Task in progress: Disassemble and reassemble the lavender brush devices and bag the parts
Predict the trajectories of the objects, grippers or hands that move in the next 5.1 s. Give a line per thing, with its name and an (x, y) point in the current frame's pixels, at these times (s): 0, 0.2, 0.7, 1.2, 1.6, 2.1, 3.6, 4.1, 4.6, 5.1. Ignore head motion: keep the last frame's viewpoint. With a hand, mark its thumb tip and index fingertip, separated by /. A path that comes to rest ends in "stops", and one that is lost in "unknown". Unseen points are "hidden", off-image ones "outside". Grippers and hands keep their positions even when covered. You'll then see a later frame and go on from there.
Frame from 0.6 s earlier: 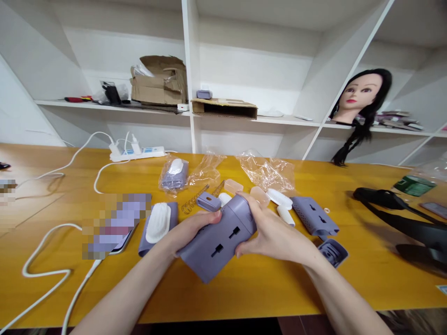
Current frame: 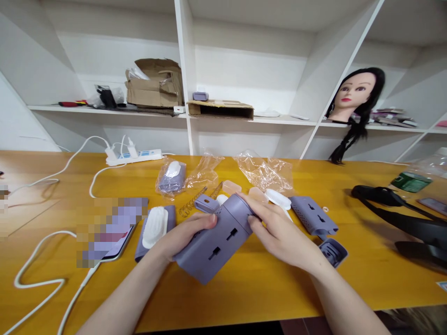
lavender brush device body: (214, 238) (213, 239) (219, 246) (219, 235) (217, 237) (215, 241) (215, 239) (216, 234) (238, 193) (216, 210)
left hand: (219, 216)/(221, 232) (214, 212)/(221, 228) (218, 219)/(229, 237) (222, 215)/(222, 232) (218, 214)/(222, 231) (221, 215)/(223, 232) (218, 212)/(223, 231) (214, 205)/(226, 229) (203, 199)/(214, 195) (222, 212)/(218, 202)
right hand: (250, 217)/(233, 188) (247, 217)/(232, 190) (251, 209)/(235, 190) (245, 215)/(235, 196) (247, 210)/(231, 194) (250, 215)/(246, 221) (241, 239)/(233, 194) (241, 241)/(233, 187) (260, 188)/(256, 182) (227, 243)/(225, 232)

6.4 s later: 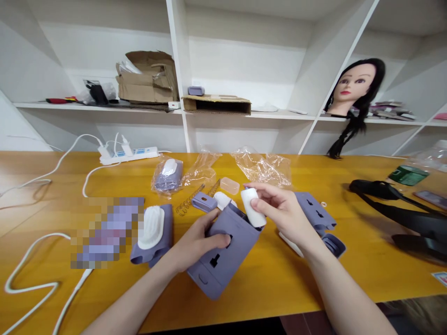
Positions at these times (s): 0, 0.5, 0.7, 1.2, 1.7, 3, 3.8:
white lint roller: (253, 207) (249, 214) (250, 217) (246, 220) (246, 216) (254, 231) (257, 239)
left hand: (232, 237)/(233, 224) (231, 235)/(234, 219) (231, 236)/(232, 223) (232, 240)/(232, 222) (231, 236)/(234, 218) (231, 252)/(234, 228) (229, 256)/(238, 226)
right hand: (250, 199)/(245, 187) (245, 210)/(237, 194) (246, 215)/(234, 196) (249, 221)/(232, 198) (248, 209)/(231, 190) (255, 226)/(233, 203) (253, 235)/(233, 196)

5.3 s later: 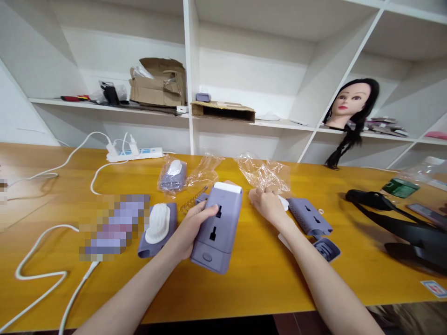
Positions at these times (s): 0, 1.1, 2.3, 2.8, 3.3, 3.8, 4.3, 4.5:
lavender brush device body: (217, 228) (224, 235) (211, 216) (236, 193) (227, 192) (245, 185) stops
white lint roller: (228, 188) (241, 200) (214, 179) (222, 167) (212, 169) (233, 165) stops
translucent roller cap: (254, 195) (243, 193) (213, 176) (222, 165) (211, 167) (233, 163) stops
left hand: (220, 205)/(220, 208) (230, 219)/(230, 217) (208, 193)/(219, 202) (218, 201)/(218, 189) (222, 204)/(224, 201) (222, 190)/(215, 185) (216, 189)/(211, 185) (214, 188)/(208, 183)
right hand: (255, 201)/(255, 197) (255, 195)/(243, 186) (236, 203)/(231, 184) (246, 200)/(241, 185) (236, 214)/(237, 182) (251, 196)/(255, 176) stops

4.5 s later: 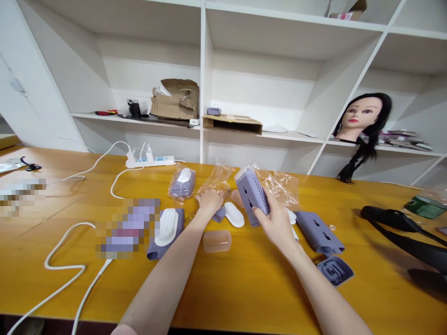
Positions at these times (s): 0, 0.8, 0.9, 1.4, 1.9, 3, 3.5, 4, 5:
lavender brush device body: (252, 195) (253, 196) (252, 196) (256, 195) (250, 206) (269, 216) (269, 210) (268, 211) (255, 214)
white lint roller: (242, 173) (243, 173) (242, 174) (245, 173) (227, 178) (239, 197) (240, 187) (236, 188) (227, 194)
translucent roller cap: (241, 171) (242, 172) (241, 172) (245, 171) (226, 175) (238, 196) (239, 185) (234, 187) (227, 192)
clear plastic bag: (216, 180) (224, 164) (225, 153) (218, 170) (216, 167) (220, 184) (213, 184) (219, 182) (211, 180)
left hand: (220, 196)/(215, 192) (211, 181)/(214, 173) (211, 177)/(213, 168) (210, 193)/(205, 178) (208, 193)/(209, 184) (217, 206)/(220, 202) (215, 201)/(217, 202) (210, 189)/(212, 190) (216, 190)/(215, 192)
right hand: (257, 207)/(261, 187) (258, 206)/(261, 186) (258, 206)/(261, 186) (261, 203)/(266, 187) (266, 213)/(258, 192) (283, 213)/(270, 201) (282, 209)/(272, 196) (287, 212)/(272, 196) (270, 207)/(258, 203)

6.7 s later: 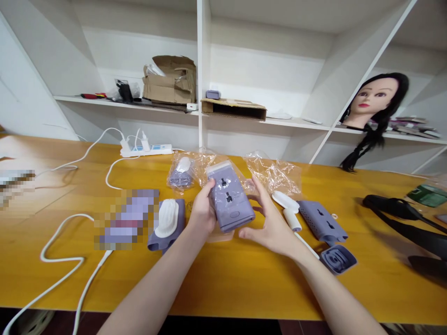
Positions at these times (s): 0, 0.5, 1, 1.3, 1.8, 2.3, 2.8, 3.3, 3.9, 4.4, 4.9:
lavender brush device body: (230, 196) (238, 186) (218, 174) (235, 179) (247, 183) (271, 170) (233, 187) (230, 187) (229, 169) (222, 171) (216, 172)
translucent roller cap: (219, 167) (229, 166) (207, 153) hidden hidden hidden (224, 163) (222, 162) hidden hidden hidden
clear plastic bag: (213, 179) (238, 194) (221, 185) (238, 194) (249, 193) (269, 187) (233, 188) (229, 188) (228, 169) (222, 171) (216, 172)
left hand: (216, 179)/(224, 181) (240, 196)/(247, 192) (230, 190)/(231, 184) (243, 199)/(244, 194) (246, 205)/(243, 219) (244, 195)/(240, 203) (231, 181)/(239, 185) (234, 189)/(233, 182) (262, 241)/(287, 239) (257, 229)/(274, 227) (258, 227)/(271, 227)
right hand: (238, 227)/(250, 178) (251, 201)/(248, 183) (251, 217)/(240, 189) (273, 179)/(252, 178) (253, 198)/(249, 197) (266, 190)/(267, 179) (241, 211)/(239, 197) (242, 198)/(240, 187) (234, 162)/(230, 165) unknown

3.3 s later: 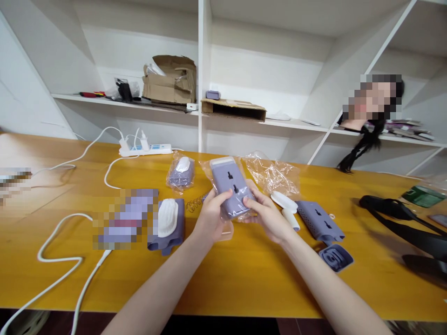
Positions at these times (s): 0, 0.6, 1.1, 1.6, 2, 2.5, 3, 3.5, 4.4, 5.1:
lavender brush device body: (230, 187) (229, 169) (222, 171) (216, 172) (211, 173) stops
clear plastic bag: (229, 188) (228, 169) (222, 171) (216, 172) (211, 173) stops
lavender hollow base cap: (335, 258) (335, 258) (335, 258) (335, 258) (334, 259) (333, 260) (335, 246) (247, 220) (252, 253) (237, 211)
metal coil spring: (193, 203) (193, 203) (193, 203) (193, 203) (193, 203) (193, 203) (193, 203) (193, 203) (194, 192) (262, 191)
left hand: (234, 189)/(233, 182) (262, 240)/(286, 238) (257, 229)/(274, 227) (257, 227)/(270, 226) (240, 206)/(241, 204) (218, 225)/(222, 220) (220, 214)/(219, 216) (249, 208)/(252, 214) (261, 241)/(259, 247) (233, 201)/(242, 205)
right hand: (242, 197)/(239, 187) (233, 162)/(230, 165) unknown

